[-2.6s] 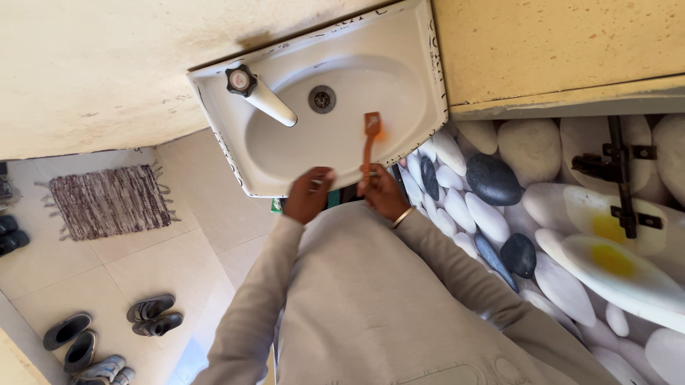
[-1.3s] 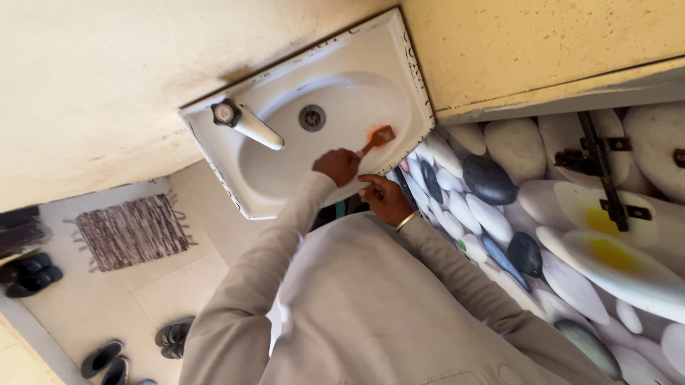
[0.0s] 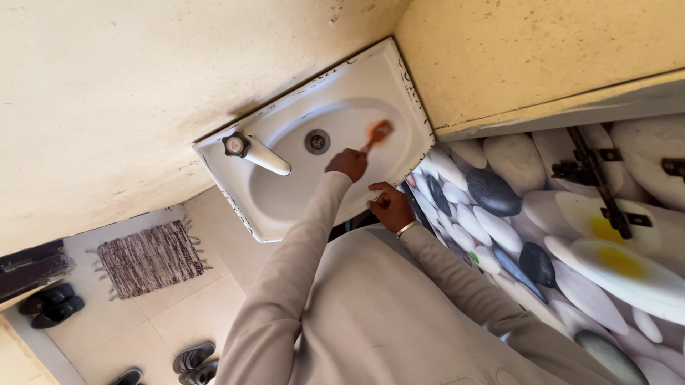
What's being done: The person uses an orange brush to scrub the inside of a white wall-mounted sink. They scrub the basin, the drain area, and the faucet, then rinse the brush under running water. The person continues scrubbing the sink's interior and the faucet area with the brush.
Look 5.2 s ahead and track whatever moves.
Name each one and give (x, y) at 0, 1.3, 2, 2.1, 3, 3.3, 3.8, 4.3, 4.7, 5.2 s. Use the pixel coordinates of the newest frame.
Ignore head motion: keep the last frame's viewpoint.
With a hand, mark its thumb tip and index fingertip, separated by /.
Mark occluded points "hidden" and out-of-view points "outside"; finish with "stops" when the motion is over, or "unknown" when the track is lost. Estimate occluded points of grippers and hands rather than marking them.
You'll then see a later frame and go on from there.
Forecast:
orange scrub brush: (372, 140) (303, 171) (281, 154) (287, 153) (292, 148) (292, 167) (316, 171) (316, 165) (322, 165) (300, 186)
left hand: (364, 150)/(362, 161) (297, 178)/(292, 191) (281, 187)/(278, 197) (284, 182)/(281, 191) (291, 175)/(289, 179) (294, 189)/(290, 175) (309, 203)/(308, 195) (300, 196)/(296, 189) (257, 156)/(238, 147) (255, 152)/(229, 134)
right hand: (369, 205)/(370, 191) (369, 204)/(371, 186) (370, 201)/(371, 190) (370, 201)/(371, 190) (371, 200)/(373, 189) (349, 202)/(349, 189) (310, 194)/(308, 177) (334, 175)/(319, 163) (338, 178)/(317, 166) (318, 187)/(305, 182)

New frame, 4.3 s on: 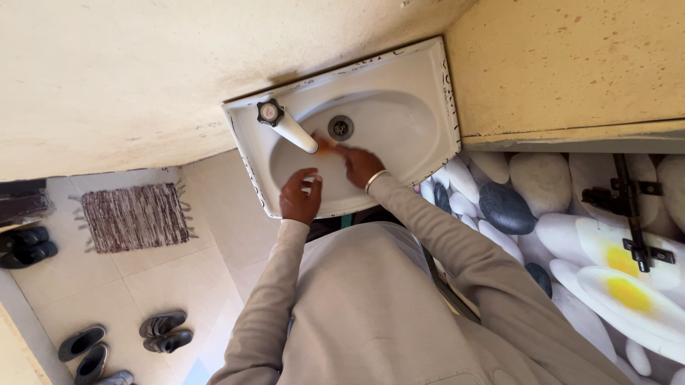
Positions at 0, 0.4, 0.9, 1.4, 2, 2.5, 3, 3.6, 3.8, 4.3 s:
orange scrub brush: (334, 150) (341, 151) (315, 167) (319, 166) (345, 145) (325, 152) (337, 156) (315, 174) (310, 179) (311, 188)
left hand: (318, 176)/(315, 169) (288, 126)/(272, 113) (285, 123)/(263, 99) (285, 109)/(258, 107) (261, 99)/(258, 127) (282, 150)/(289, 146) (317, 135)/(322, 135) (297, 153)/(295, 164) (290, 155)/(288, 168) (294, 162)/(293, 174)
right hand: (350, 163)/(338, 149) (354, 167)/(336, 151) (333, 172)/(321, 165) (336, 163)/(326, 158) (353, 155)/(346, 145) (336, 156)/(330, 153) (352, 161)/(339, 156) (315, 131)/(305, 136) (309, 135)/(303, 140) (315, 129)/(319, 136)

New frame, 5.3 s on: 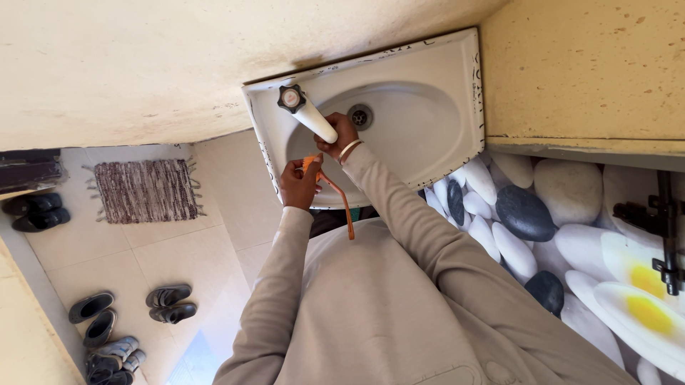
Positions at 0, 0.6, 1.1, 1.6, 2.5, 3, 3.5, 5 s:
right hand: (327, 117)/(328, 122) (347, 113)/(350, 119) (344, 88)/(332, 83) (330, 120)/(326, 125) (297, 87)/(281, 85) (337, 106)/(326, 112) (329, 120)/(329, 124) (394, 76)/(387, 89)

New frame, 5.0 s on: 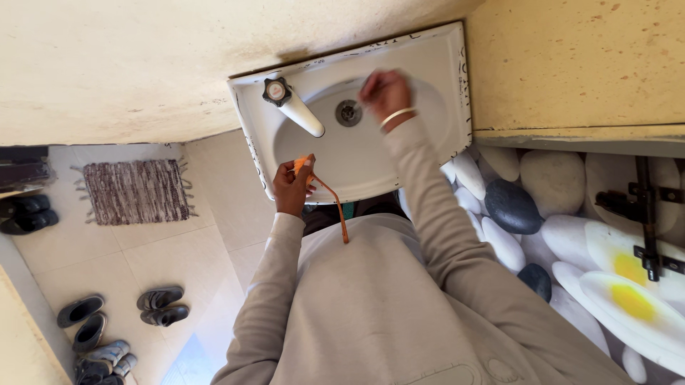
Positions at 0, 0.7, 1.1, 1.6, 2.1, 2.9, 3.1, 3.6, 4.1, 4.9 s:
orange scrub brush: (322, 183) (325, 162) (321, 166) (318, 170) (309, 183) (327, 180) (330, 166) (355, 138) (321, 155) (343, 140)
left hand: (308, 161)/(304, 165) (300, 140)/(298, 139) (295, 147)/(294, 149) (295, 153)/(294, 155) (285, 165)/(283, 167) (301, 162)/(299, 162) (306, 160)/(302, 156) (302, 94)/(261, 78) (268, 112)/(288, 87) (292, 104)/(284, 76)
right hand: (382, 70)/(376, 84) (326, 110)/(315, 114) (314, 125)/(313, 130) (445, 68)/(435, 59) (317, 121)/(303, 128) (408, 109)/(399, 100) (347, 170)/(340, 168) (360, 147)/(345, 132) (337, 159)/(328, 150) (353, 142)/(347, 136)

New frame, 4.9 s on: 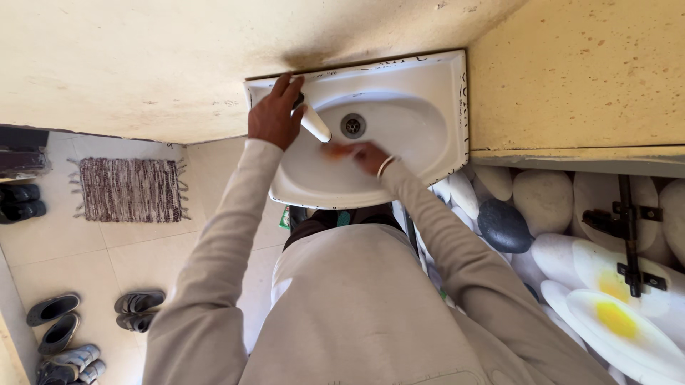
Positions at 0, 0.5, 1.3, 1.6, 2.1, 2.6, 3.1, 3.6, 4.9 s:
orange scrub brush: (346, 151) (310, 164) (263, 121) (247, 132) (237, 130) (243, 133) (245, 135) (246, 124) (240, 117)
left hand: (304, 107)/(299, 80) (312, 180)/(303, 175) (263, 142)/(261, 145) (232, 161)/(243, 166) (223, 147)/(244, 166) (228, 144)/(241, 165) (232, 149)/(247, 167) (234, 145)/(251, 162) (230, 137)/(248, 153)
right hand: (355, 153)/(350, 147) (317, 174)/(311, 156) (324, 191)/(320, 182) (337, 187)/(332, 178) (338, 188)/(332, 179) (333, 181)/(329, 172) (327, 177)/(323, 169) (333, 174)/(329, 167) (348, 174)/(344, 167)

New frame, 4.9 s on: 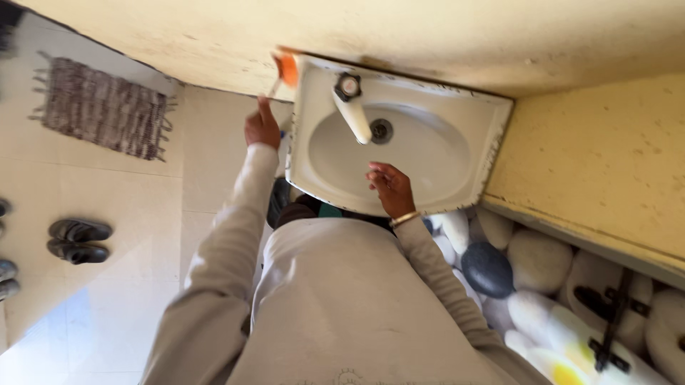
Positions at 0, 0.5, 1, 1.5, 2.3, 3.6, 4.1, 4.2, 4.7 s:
orange scrub brush: (278, 81) (275, 123) (269, 179) (282, 101) (275, 125) (278, 96) (271, 116) (272, 85) (271, 164)
left hand: (263, 99)/(272, 120) (264, 136)/(266, 141) (255, 189)/(263, 204) (265, 112)/(270, 134) (258, 138)/(263, 160) (262, 108)/(270, 129) (256, 129)/(266, 150) (258, 106)/(269, 131) (258, 177)/(268, 195)
right hand: (372, 174)/(369, 166) (371, 175)/(369, 167) (374, 178)/(370, 170) (374, 180)/(372, 172) (378, 182)/(376, 173) (357, 136)/(356, 117) stops

